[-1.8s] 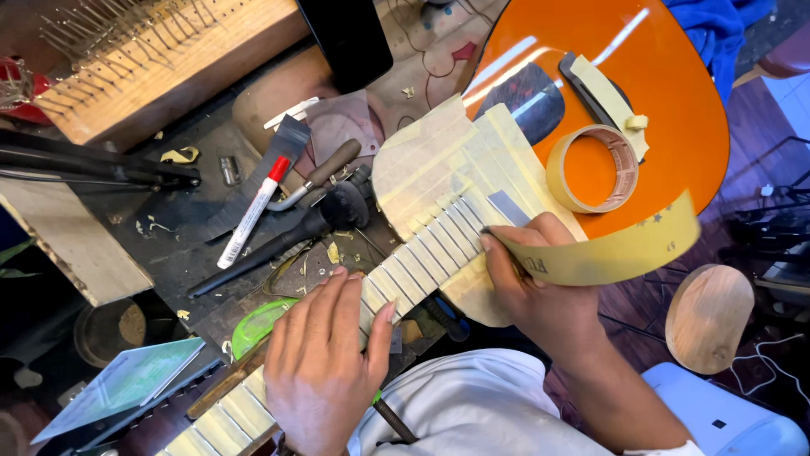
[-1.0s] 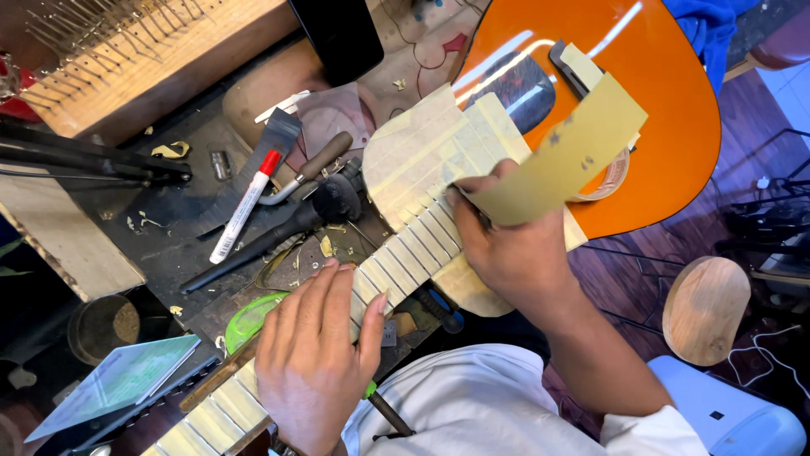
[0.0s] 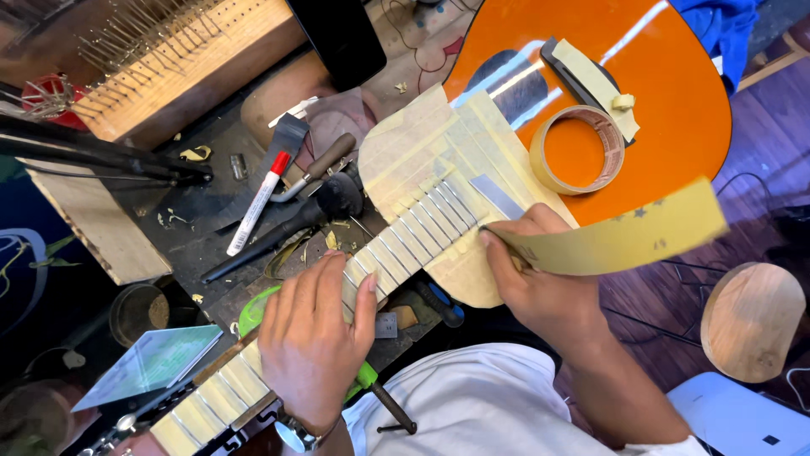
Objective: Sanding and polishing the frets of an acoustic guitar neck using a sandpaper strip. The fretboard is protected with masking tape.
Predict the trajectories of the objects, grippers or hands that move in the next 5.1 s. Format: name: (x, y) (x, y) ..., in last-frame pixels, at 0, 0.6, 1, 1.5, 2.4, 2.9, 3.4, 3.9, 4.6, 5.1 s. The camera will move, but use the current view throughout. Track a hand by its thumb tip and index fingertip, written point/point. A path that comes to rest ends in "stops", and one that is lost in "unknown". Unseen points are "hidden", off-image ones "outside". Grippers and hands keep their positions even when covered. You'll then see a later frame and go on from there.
yellow sandpaper strip: (614, 246) (639, 239) (614, 211) (589, 204) (583, 201) (577, 184) (566, 164) (647, 234) (593, 201) (551, 163)
right hand: (488, 228)/(486, 229) (514, 240)/(512, 229) (483, 217)/(482, 210) (473, 206)/(471, 206) (459, 207)/(461, 208) (468, 203)/(466, 201) (459, 191)/(460, 192) (499, 225)/(500, 219) (475, 211)/(476, 213) (469, 199)/(468, 201)

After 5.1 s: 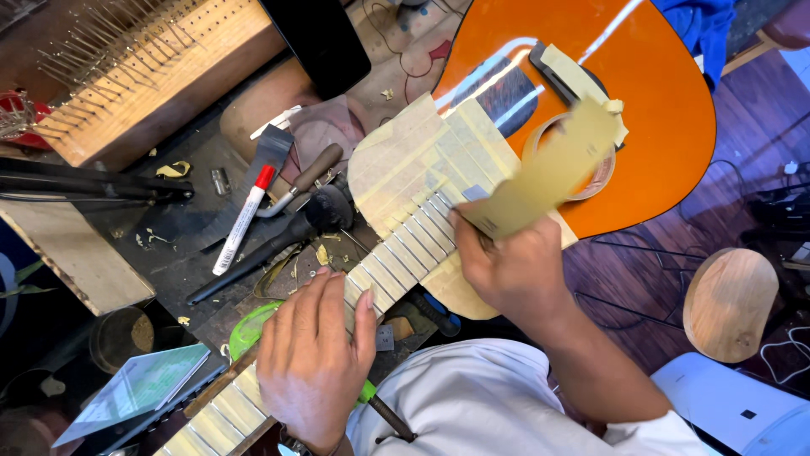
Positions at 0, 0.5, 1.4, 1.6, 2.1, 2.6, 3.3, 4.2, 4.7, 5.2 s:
yellow sandpaper strip: (547, 177) (631, 249) (548, 193) (568, 203) (502, 141) (468, 116) (547, 201) (553, 179) (668, 269) (657, 257)
right hand: (465, 215)/(464, 216) (512, 242)/(517, 243) (459, 219)/(470, 230) (469, 221)/(471, 224) (461, 214)/(467, 222) (449, 200)/(449, 200) (462, 223)/(464, 224) (477, 241)/(489, 249) (511, 243)/(521, 237) (509, 239)/(520, 235)

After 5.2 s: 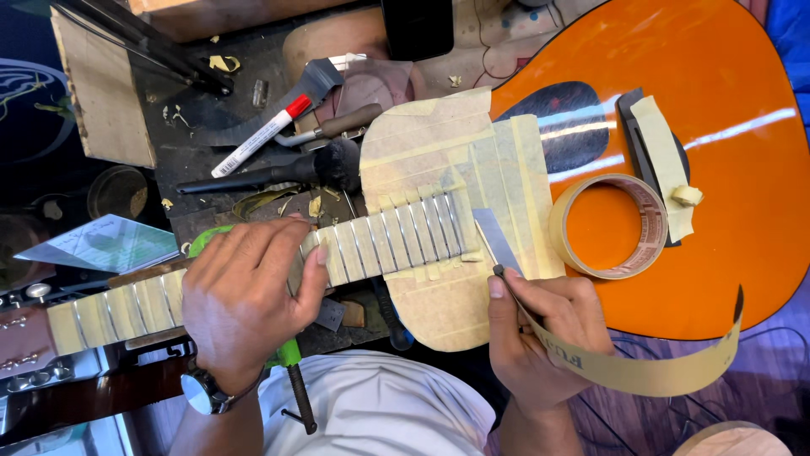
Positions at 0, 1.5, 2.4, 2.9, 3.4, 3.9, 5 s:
yellow sandpaper strip: (652, 376) (579, 273) (590, 285) (570, 257) (565, 226) (540, 146) (591, 250)
left hand: (315, 239)/(307, 228) (347, 266)/(339, 211) (351, 275)/(345, 222) (364, 281)/(352, 209) stops
right hand: (499, 275)/(511, 276) (466, 242)/(467, 243) (458, 243)/(463, 236) (458, 238)/(465, 229) (460, 228)/(465, 223) (452, 203)/(461, 207) (454, 228)/(460, 234)

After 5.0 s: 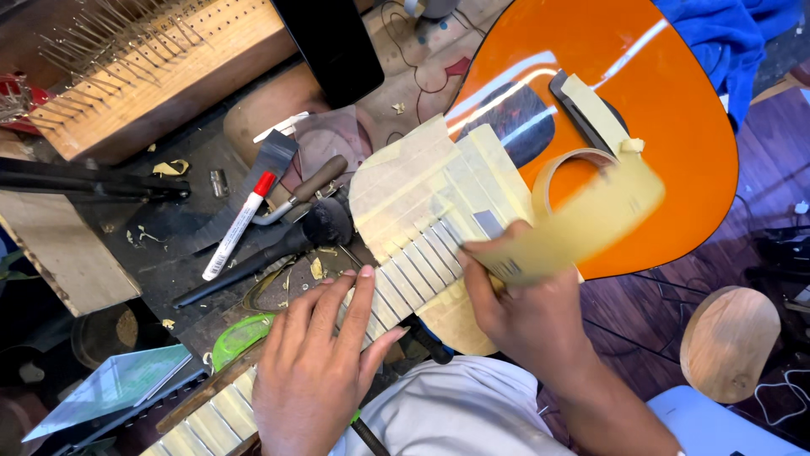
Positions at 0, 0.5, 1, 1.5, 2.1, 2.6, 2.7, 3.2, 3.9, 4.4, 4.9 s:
yellow sandpaper strip: (582, 228) (600, 277) (600, 295) (613, 293) (618, 301) (588, 276) (549, 211) (532, 184) (585, 277) (544, 233) (547, 200)
right hand: (460, 250)/(467, 252) (462, 256)/(467, 251) (470, 261)/(471, 255) (488, 279)/(486, 277) (470, 272)/(472, 268) (464, 252)/(460, 249) (453, 232)/(451, 234) (441, 227)/(446, 231) (451, 245)/(451, 244) (455, 233)/(453, 236) (449, 222)/(448, 225)

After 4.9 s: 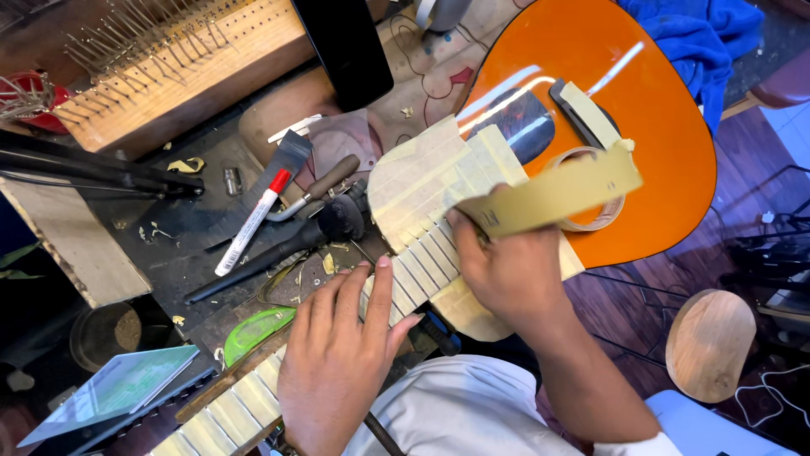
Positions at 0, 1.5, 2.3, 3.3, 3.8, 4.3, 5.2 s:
yellow sandpaper strip: (557, 194) (519, 141) (601, 277) (669, 320) (670, 347) (680, 352) (659, 401)
left hand: (422, 318)/(384, 263) (420, 321)/(383, 264) (418, 318)/(383, 262) (420, 319)/(385, 263) (417, 314)/(385, 261) (413, 306)/(384, 258) (468, 386)/(452, 351)
right hand: (465, 216)/(464, 220) (453, 217)/(464, 232) (490, 259)/(487, 260) (543, 297)/(539, 297) (554, 329)/(556, 324) (565, 342)/(567, 334) (517, 365)/(522, 360)

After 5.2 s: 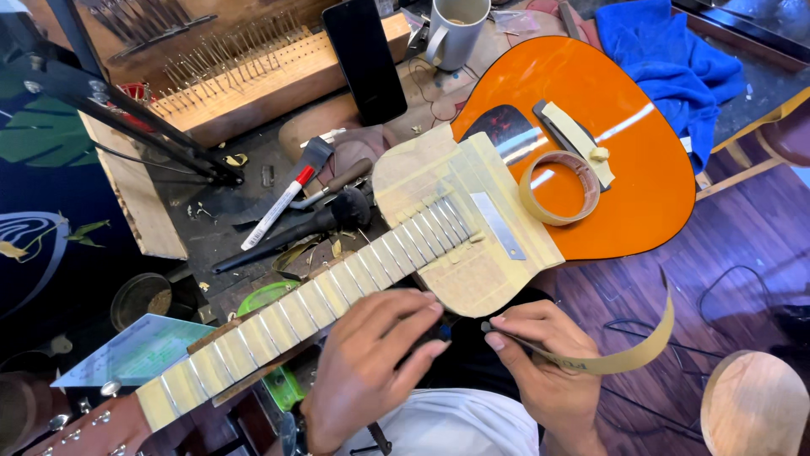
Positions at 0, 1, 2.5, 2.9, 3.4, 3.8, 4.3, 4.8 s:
yellow sandpaper strip: (623, 361) (567, 346) (576, 241) (572, 237) (544, 203) (543, 200) (527, 190) (521, 172)
left hand: (442, 332)/(429, 298) (451, 359)/(463, 351) (368, 244)/(345, 233) (363, 244)/(346, 233) (363, 244)/(350, 233) (366, 246)/(353, 233) (417, 281)/(360, 238) (413, 275)/(360, 237)
right hand: (493, 330)/(497, 323) (458, 381)/(470, 357) (474, 238)/(478, 231) (465, 227)/(470, 219) (459, 213)/(458, 208) (459, 209)/(460, 210) (459, 210)/(459, 207) (456, 203)/(458, 206)

